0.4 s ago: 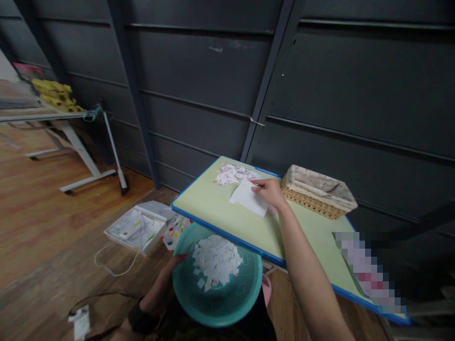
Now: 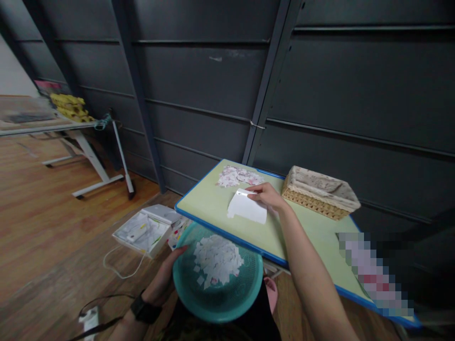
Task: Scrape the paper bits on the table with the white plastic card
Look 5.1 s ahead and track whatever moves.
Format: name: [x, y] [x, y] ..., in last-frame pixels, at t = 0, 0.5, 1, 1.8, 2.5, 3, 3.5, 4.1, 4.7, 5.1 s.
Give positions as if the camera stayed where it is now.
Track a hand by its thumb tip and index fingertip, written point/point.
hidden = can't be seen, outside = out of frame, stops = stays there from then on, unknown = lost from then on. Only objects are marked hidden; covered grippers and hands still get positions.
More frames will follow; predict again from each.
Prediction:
white plastic card: [247, 207] [242, 216] [239, 194] [247, 184] [248, 182] [242, 183] [245, 181] stops
teal plastic basket: [218, 270] [219, 270] [218, 273] [218, 272] [223, 281] [227, 287] stops
small white paper bits: [230, 214] [225, 225] hidden hidden hidden hidden hidden hidden hidden hidden
left hand: [191, 250]/[196, 249] [191, 245]/[195, 246] [189, 246]/[193, 248] [192, 255]/[197, 252] [198, 272]/[205, 271] [201, 276]/[209, 273] stops
right hand: [250, 195]/[245, 191] [242, 208]/[241, 206] [247, 185]/[245, 182] [253, 191]/[253, 182] [257, 185]/[255, 177] [252, 185]/[250, 177] [254, 183]/[254, 175] stops

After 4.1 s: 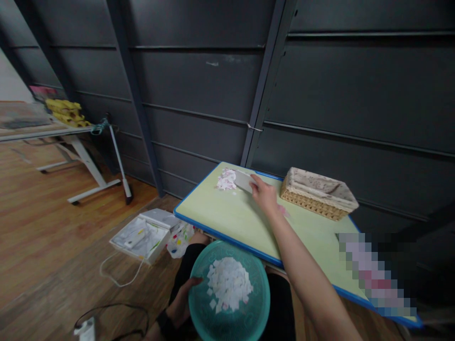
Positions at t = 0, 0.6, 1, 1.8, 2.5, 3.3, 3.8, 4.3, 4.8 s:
white plastic card: [244, 182] [247, 184] [245, 183] [246, 184] [248, 188] [245, 191] [248, 191] [236, 192] [230, 211]
teal plastic basket: [229, 290] [230, 290] [230, 290] [229, 291] [229, 290] [228, 288] [215, 276] stops
small white paper bits: [234, 193] [234, 193] [234, 193] [234, 193] [234, 193] [232, 195] [230, 198] [226, 201] [217, 225]
left hand: [204, 279]/[212, 276] [204, 280]/[212, 278] [204, 280]/[210, 279] [204, 280]/[210, 278] [204, 280]/[211, 276] [203, 276]/[210, 273] [188, 259]/[194, 255] [187, 255]/[192, 254] [187, 254]/[192, 251]
right hand: [253, 185]/[252, 176] [257, 185]/[257, 176] [255, 185]/[253, 177] [256, 187]/[253, 178] [258, 188]/[257, 179] [255, 191]/[254, 185] [256, 192]/[257, 190] [246, 194]/[246, 190] [237, 209]/[241, 205]

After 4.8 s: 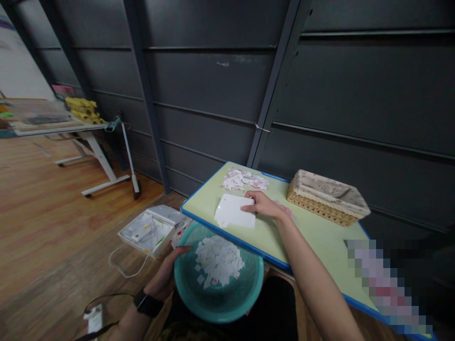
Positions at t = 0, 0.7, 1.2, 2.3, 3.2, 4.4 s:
white plastic card: [235, 210] [230, 216] [279, 177] [266, 184] [274, 182] [246, 185]
teal plastic basket: [219, 270] [219, 273] [222, 274] [227, 288] stops
left hand: [192, 250]/[197, 247] [192, 251]/[194, 252] [198, 260]/[202, 257] [204, 270]/[211, 267] stops
right hand: [243, 209]/[247, 205] [239, 210]/[240, 205] [288, 177]/[294, 175] [276, 182]/[276, 176] [284, 181]/[284, 176] [254, 185]/[253, 178]

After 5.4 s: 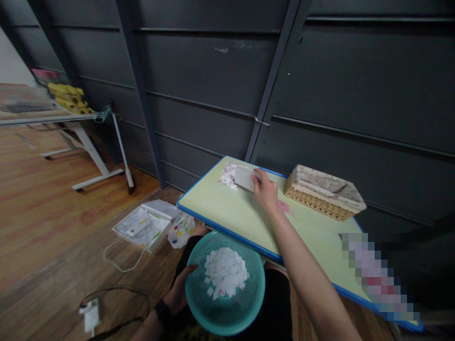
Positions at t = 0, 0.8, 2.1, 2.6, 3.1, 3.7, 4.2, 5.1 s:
white plastic card: [245, 178] [243, 181] [251, 184] [241, 191] [242, 191] [236, 208] [233, 200] [257, 185]
teal plastic basket: [225, 281] [225, 281] [225, 280] [218, 273] [211, 270] [211, 275] [217, 278] [216, 279]
small white paper bits: [233, 188] [233, 189] [227, 197] [223, 200] [224, 205] [220, 220] hidden hidden
left hand: [200, 267]/[208, 265] [199, 265]/[208, 263] [200, 264]/[208, 262] [195, 257]/[201, 254] [185, 254]/[190, 250] [184, 251]/[184, 256] [188, 254]/[192, 253] [189, 256]/[193, 259]
right hand: [254, 178]/[253, 172] [255, 178]/[254, 173] [263, 178]/[263, 175] [251, 182]/[251, 180] [250, 183]/[252, 182] [243, 202]/[248, 198] [245, 194]/[247, 191] [271, 176]/[270, 176]

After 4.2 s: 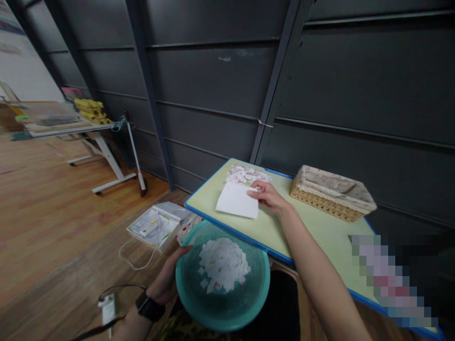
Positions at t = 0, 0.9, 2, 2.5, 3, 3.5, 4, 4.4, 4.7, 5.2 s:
white plastic card: [237, 200] [262, 185] [252, 182] [256, 183] [264, 184] [263, 188] [263, 191] [260, 194] [261, 196] [254, 203]
small white paper bits: hidden hidden [248, 192] [250, 193] [252, 197] [252, 202] [252, 205] [248, 208] [245, 211] [237, 220]
right hand: [249, 194]/[251, 191] [276, 177]/[274, 177] [261, 180]/[259, 176] [266, 179]/[264, 176] [277, 176]/[276, 174] [277, 177]/[273, 176] [276, 179]/[272, 177] [272, 181]/[268, 181] [270, 183]/[266, 183] [258, 189]/[257, 190]

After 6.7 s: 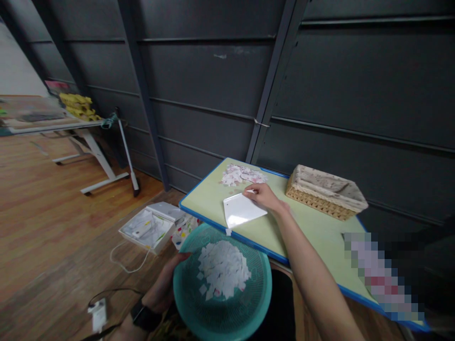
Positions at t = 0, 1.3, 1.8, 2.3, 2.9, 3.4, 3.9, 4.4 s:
white plastic card: [242, 209] [245, 184] [246, 182] [240, 183] [243, 180] [244, 181] [246, 181] [253, 183]
left hand: [194, 254]/[199, 247] [193, 254]/[199, 250] [193, 255]/[199, 248] [193, 255]/[200, 251] [193, 256]/[200, 253] [194, 256]/[201, 253] [194, 255]/[201, 253] [194, 256]/[200, 258]
right hand: [244, 194]/[244, 196] [254, 182]/[254, 180] [256, 181]/[256, 179] [249, 183]/[250, 181] [252, 180]/[252, 177] [253, 178]/[253, 176] [255, 179]/[255, 178] [263, 178]/[263, 175]

